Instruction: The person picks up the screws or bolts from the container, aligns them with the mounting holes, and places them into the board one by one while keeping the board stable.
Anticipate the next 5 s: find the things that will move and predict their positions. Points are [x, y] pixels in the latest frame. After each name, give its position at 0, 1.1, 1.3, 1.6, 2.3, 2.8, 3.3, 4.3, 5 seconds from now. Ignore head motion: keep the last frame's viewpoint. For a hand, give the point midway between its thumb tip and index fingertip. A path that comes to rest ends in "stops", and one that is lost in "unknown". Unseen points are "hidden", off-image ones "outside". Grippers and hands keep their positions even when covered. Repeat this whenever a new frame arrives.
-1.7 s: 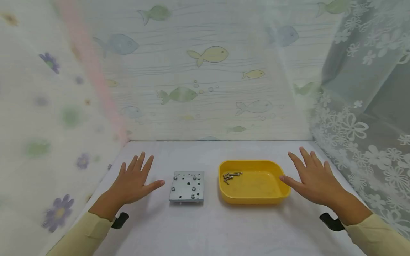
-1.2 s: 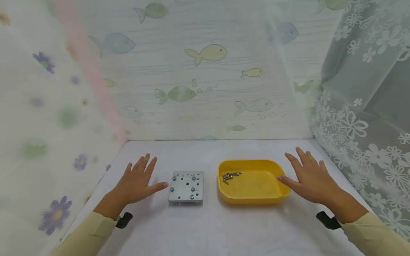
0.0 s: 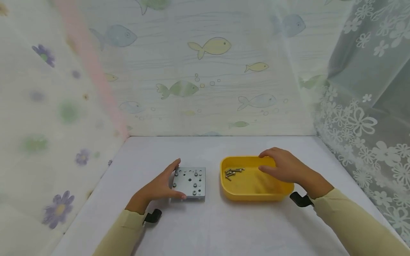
large silver bolt: [239, 169] [239, 169] [239, 169] [239, 169] [237, 170] [237, 171] [238, 170] [235, 156] [220, 155]
right hand: [257, 163] [240, 163] [240, 165] [240, 167] [239, 171] [241, 172] [241, 171] [239, 154] [224, 154]

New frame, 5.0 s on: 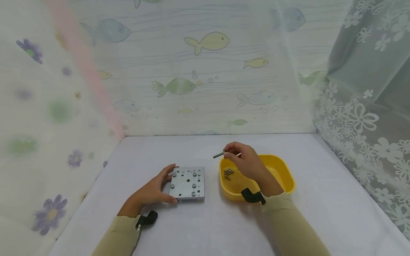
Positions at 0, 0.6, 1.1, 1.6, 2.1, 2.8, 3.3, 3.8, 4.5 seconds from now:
large silver bolt: [219, 155] [207, 163] [199, 171] [197, 175] [194, 178] stops
right hand: [223, 153] [210, 161] [202, 168] [198, 172] [195, 175] [191, 177] [188, 179] [188, 181] [188, 177]

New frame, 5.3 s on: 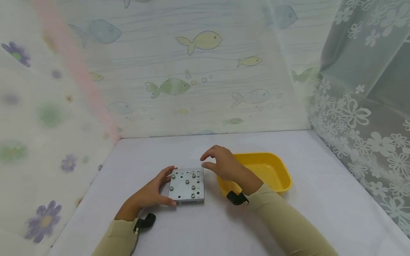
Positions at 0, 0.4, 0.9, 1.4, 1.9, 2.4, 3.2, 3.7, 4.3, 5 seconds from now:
medium silver bolt: [227, 171] [227, 171] [227, 171] [227, 171] [227, 171] [228, 172] [228, 170] [229, 163] [227, 158] [212, 166]
right hand: [200, 164] [210, 163] [220, 164] [227, 166] [228, 170] [229, 172] [230, 169] [231, 162] [229, 158] [214, 165]

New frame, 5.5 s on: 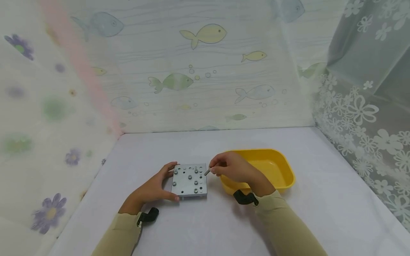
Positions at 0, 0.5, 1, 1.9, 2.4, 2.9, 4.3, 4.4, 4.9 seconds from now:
medium silver bolt: [208, 172] [204, 180] [203, 184] [202, 186] stops
right hand: [209, 170] [204, 177] [202, 181] [199, 185] [199, 188] [199, 188] [199, 186] [199, 185] [201, 179]

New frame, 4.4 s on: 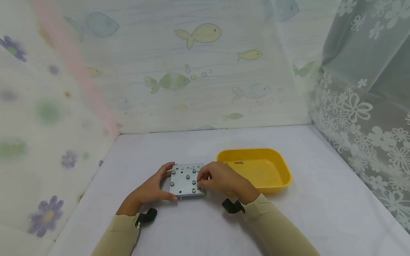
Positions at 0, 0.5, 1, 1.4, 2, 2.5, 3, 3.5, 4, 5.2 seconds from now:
thin silver screw: [239, 162] [239, 162] [239, 162] [239, 162] [239, 162] [239, 162] [238, 165] [238, 166] [238, 164] [212, 155]
right hand: [197, 184] [199, 179] [215, 163] [229, 155] [240, 157] [239, 163] [240, 166] [241, 167] [239, 161] [215, 152]

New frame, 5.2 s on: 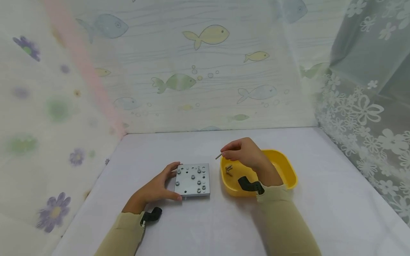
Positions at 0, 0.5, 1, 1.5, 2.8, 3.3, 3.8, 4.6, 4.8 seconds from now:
thin silver screw: [219, 156] [200, 169] [191, 180] [186, 189] stops
right hand: [221, 153] [201, 167] [190, 177] [184, 185] [183, 191] [184, 192] [184, 188] [209, 162] [216, 160]

